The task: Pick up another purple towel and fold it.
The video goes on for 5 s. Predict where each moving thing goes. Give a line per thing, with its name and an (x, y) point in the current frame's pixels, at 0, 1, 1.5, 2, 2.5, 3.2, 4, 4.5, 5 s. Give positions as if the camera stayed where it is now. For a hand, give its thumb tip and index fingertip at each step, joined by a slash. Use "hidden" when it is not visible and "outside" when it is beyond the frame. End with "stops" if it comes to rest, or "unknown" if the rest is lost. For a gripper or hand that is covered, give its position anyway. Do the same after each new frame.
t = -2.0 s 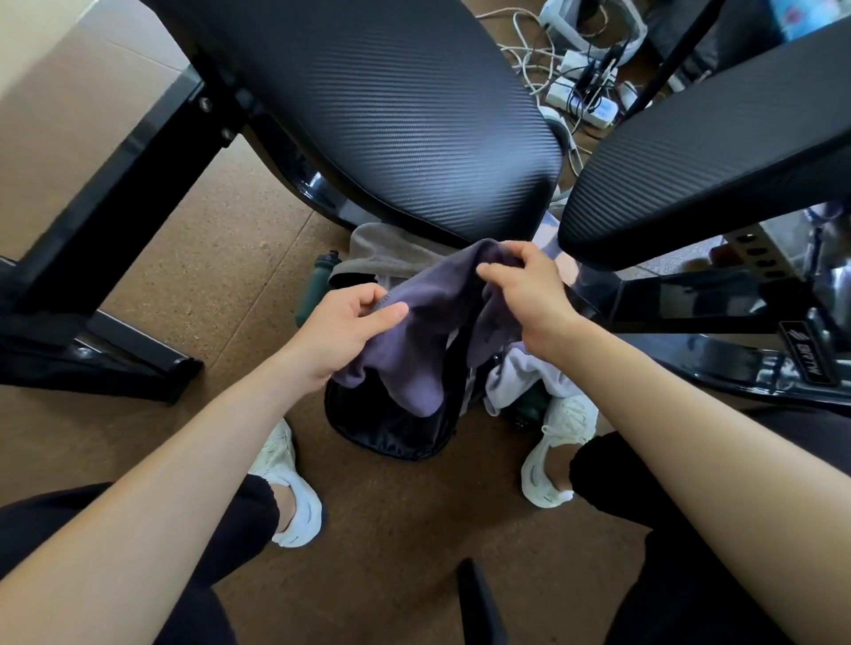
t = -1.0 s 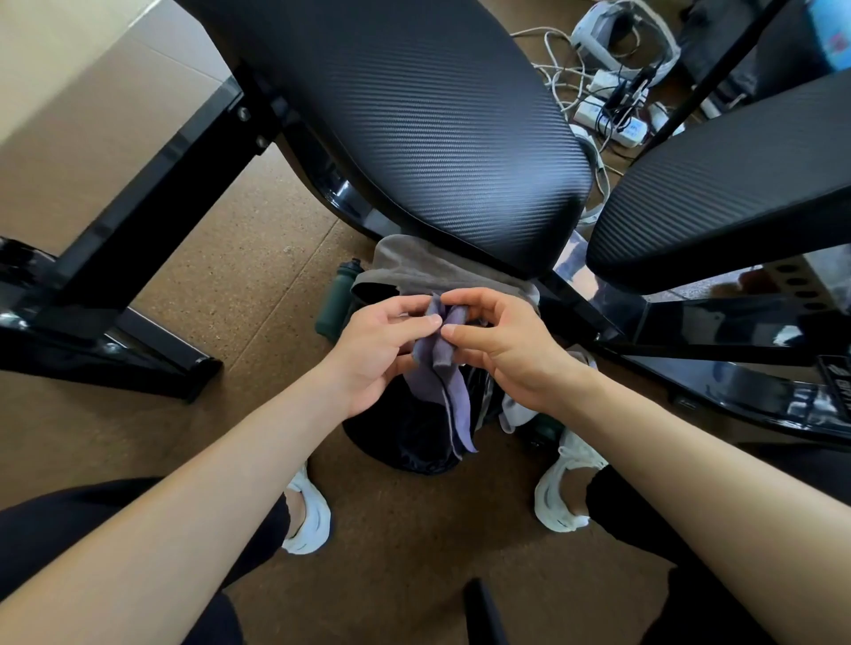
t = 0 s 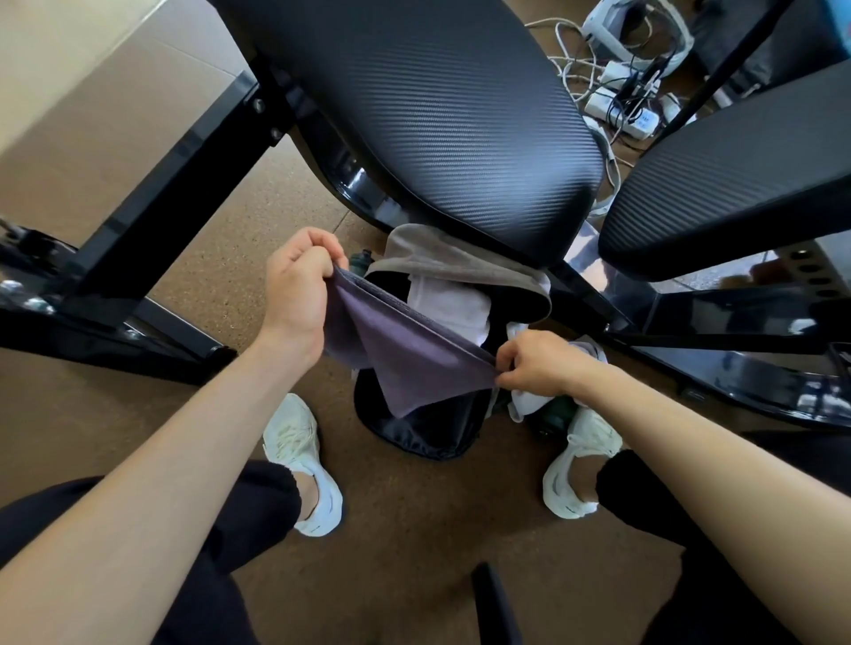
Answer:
purple towel: (406, 346) (453, 405) (482, 514) (466, 533) (450, 513) (474, 542) (404, 588) (487, 527) (483, 443)
left hand: (330, 277)/(340, 264) (268, 345)/(282, 340) (340, 445)/(327, 459) (456, 513)/(459, 509) (433, 488)/(468, 482) (430, 544)/(390, 403) (451, 523)/(436, 513) (440, 553)/(436, 532) (352, 442)/(348, 440)
right hand: (497, 380)/(505, 383) (629, 371)/(630, 390) (638, 464)/(635, 497) (495, 512)/(486, 510) (456, 532)/(453, 476) (507, 507)/(502, 504) (438, 553)/(432, 511) (569, 443)/(562, 448) (655, 393)/(639, 416)

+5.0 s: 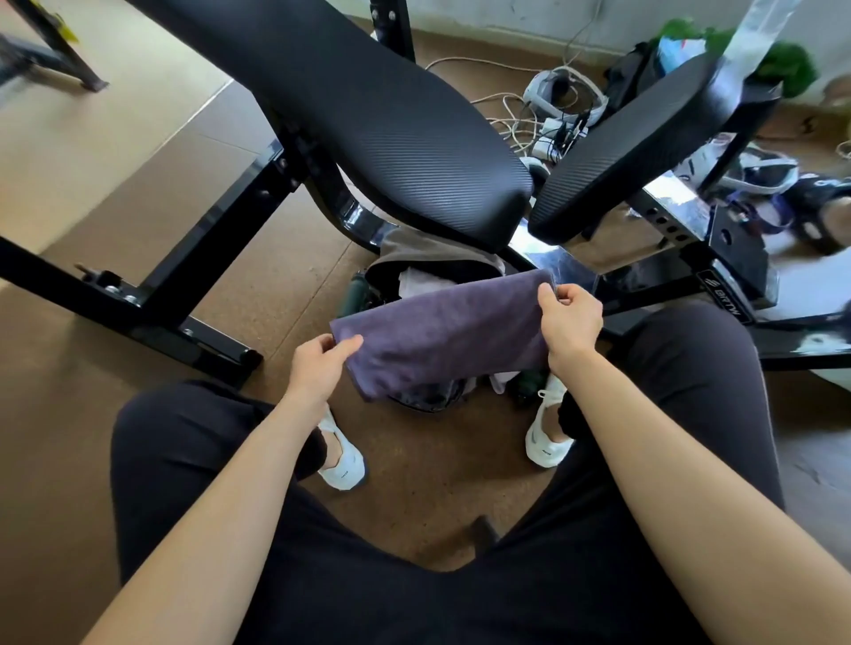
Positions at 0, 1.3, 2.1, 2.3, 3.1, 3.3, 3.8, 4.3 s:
purple towel: (444, 332) (439, 366) (428, 353) (425, 364) (434, 344) (431, 359) (433, 352) (430, 318)
left hand: (358, 338)/(356, 343) (410, 337)/(436, 360) (424, 348)/(405, 325) (419, 356)/(390, 328) (434, 382)/(433, 330) (421, 358)/(433, 335) (444, 362)/(429, 326) (422, 314)/(409, 321)
right hand: (548, 286)/(542, 304) (411, 364)/(436, 346) (450, 317)/(455, 318) (440, 333)/(465, 336) (449, 311)/(431, 333) (442, 328)/(439, 336) (453, 326)/(444, 337) (442, 296)/(440, 305)

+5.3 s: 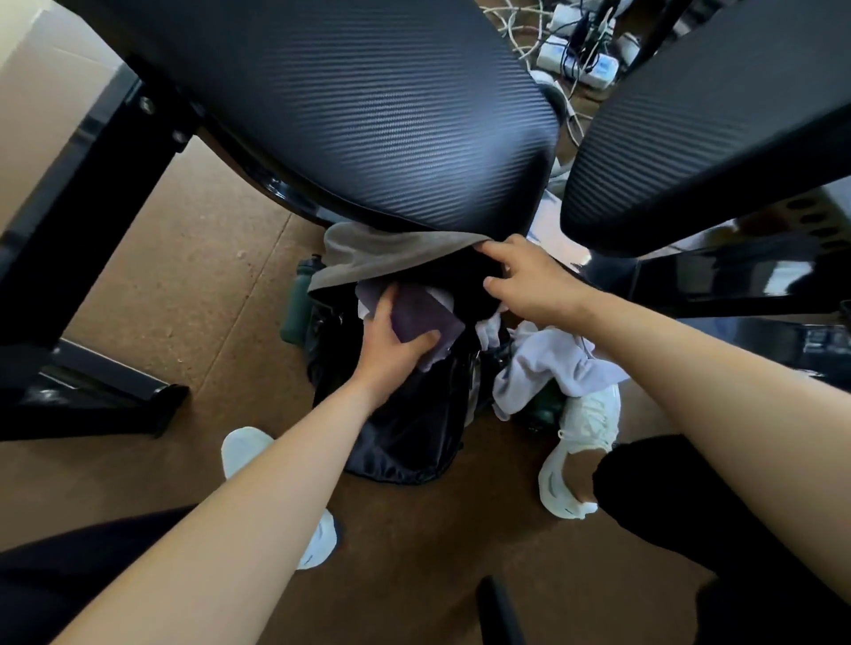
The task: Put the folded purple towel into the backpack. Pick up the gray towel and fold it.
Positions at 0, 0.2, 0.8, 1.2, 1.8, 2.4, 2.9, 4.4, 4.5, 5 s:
purple towel: (418, 314) (429, 307) (425, 312) (427, 296) (407, 304) stops
light gray towel: (548, 362) (548, 362) (548, 362) (548, 362) (548, 362) (538, 367) (470, 379) (448, 549) (442, 534) (369, 458)
gray and black backpack: (399, 356) (400, 350) (407, 344) (415, 347) (408, 353) stops
left hand: (439, 331)/(398, 284) (459, 339)/(399, 280) (447, 345)/(429, 292) (449, 322)/(409, 292) (533, 410)/(525, 390) (508, 365)/(515, 361) (427, 323)/(446, 312) (433, 607)/(411, 578) (398, 555)/(375, 581) (173, 500)/(182, 498)
right hand: (487, 281)/(473, 247) (500, 270)/(480, 230) (502, 275)/(486, 230) (515, 268)/(483, 230) (575, 315)/(557, 304) (575, 350)/(557, 324) (496, 376)/(504, 383) outside/(402, 634) (468, 626)/(441, 601) (488, 514)/(510, 546)

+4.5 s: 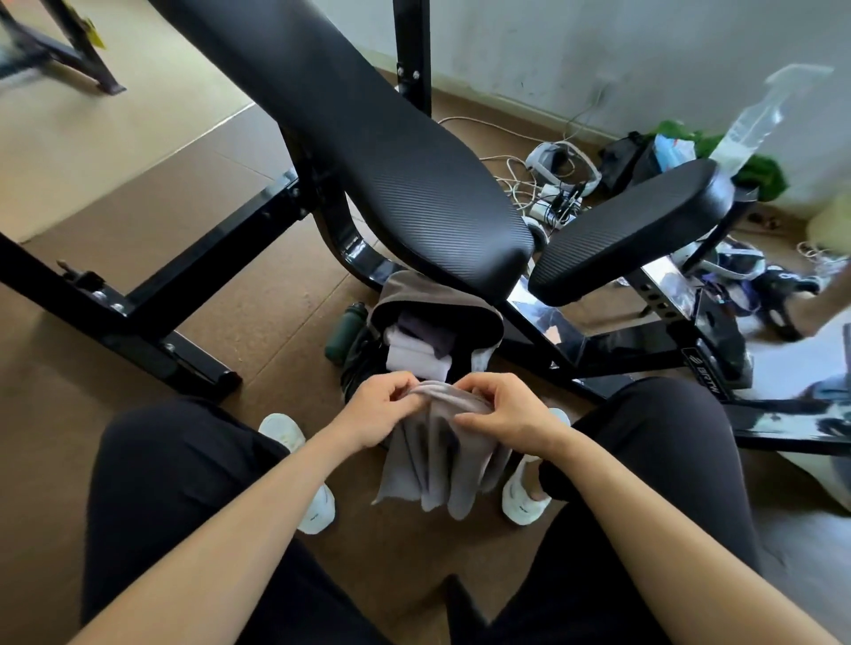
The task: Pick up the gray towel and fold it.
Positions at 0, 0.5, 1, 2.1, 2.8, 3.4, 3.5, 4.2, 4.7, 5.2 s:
light gray towel: (439, 442) (402, 392) (426, 432) (459, 383) (420, 410) (439, 423) (441, 422) (410, 413) (400, 410) (407, 397)
left hand: (427, 394)/(412, 409) (327, 345)/(333, 343) (418, 391)/(423, 391) (392, 385)/(389, 385) (418, 388)/(423, 376) (420, 375)/(439, 372) (426, 378)/(444, 372) (381, 363)/(398, 376) (350, 353)/(362, 367) (316, 346)/(334, 338)
right hand: (459, 417)/(448, 403) (472, 397)/(482, 405) (423, 412)/(422, 372) (532, 330)/(534, 345) (451, 397)/(430, 381) (441, 367)/(454, 383) (441, 367)/(455, 384) (426, 430)/(436, 418) (446, 439)/(461, 436) (491, 386)/(482, 370)

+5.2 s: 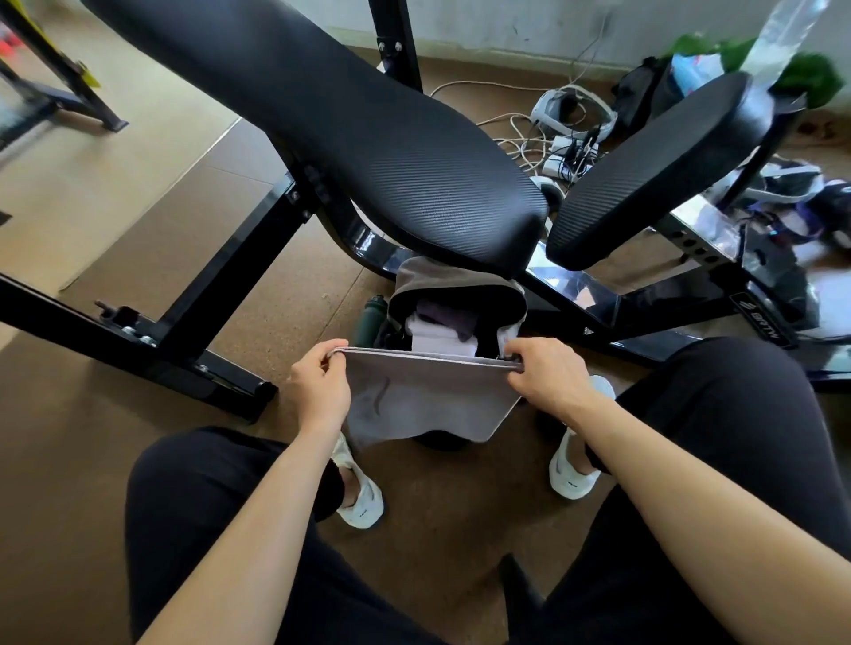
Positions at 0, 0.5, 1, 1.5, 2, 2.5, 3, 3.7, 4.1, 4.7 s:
light gray towel: (428, 392) (436, 385) (440, 367) (466, 381) (461, 409) (467, 416) (466, 383) (432, 410) (465, 395) (480, 333)
left hand: (329, 353)/(345, 342) (340, 363)/(356, 354) (350, 344)/(353, 349) (409, 364)/(408, 370) (446, 377)/(448, 383) (437, 379)/(456, 372) (440, 419)/(434, 356) (450, 384)/(445, 374) (456, 415)/(457, 399) (399, 353)/(384, 371)
right hand: (515, 369)/(504, 352) (525, 371)/(519, 370) (523, 321)/(526, 335) (497, 325)/(493, 333) (455, 368)/(443, 364) (452, 381)/(444, 373) (474, 365)/(466, 362) (453, 391)/(453, 381) (467, 349)/(465, 348) (579, 276)/(578, 299)

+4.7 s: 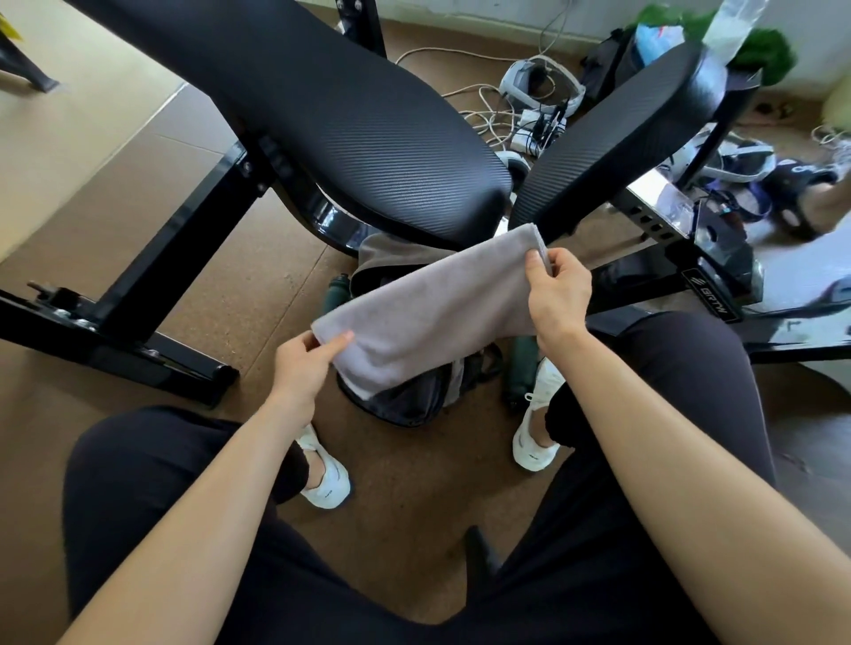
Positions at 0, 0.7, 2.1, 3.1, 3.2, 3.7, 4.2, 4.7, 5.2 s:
light gray towel: (436, 311) (404, 352) (409, 348) (425, 343) (421, 342) (427, 339) (411, 358) (387, 354) (404, 312)
gray and black backpack: (412, 359) (412, 359) (412, 359) (412, 359) (412, 359) (412, 359) (412, 359) (412, 359) (406, 302)
left hand: (353, 333)/(338, 352) (360, 327)/(357, 331) (404, 350)/(388, 327) (428, 380)/(426, 319) (410, 351)/(401, 311) (425, 355)/(413, 371) (409, 335)/(404, 316) (398, 338)/(367, 312) (406, 299)/(377, 295)
right hand: (534, 252)/(533, 276) (442, 308)/(456, 318) (428, 314)/(431, 317) (426, 303)/(421, 315) (431, 303)/(423, 309) (443, 297)/(437, 308) (421, 315)/(426, 321) (434, 320)/(441, 311) (465, 267)/(456, 248)

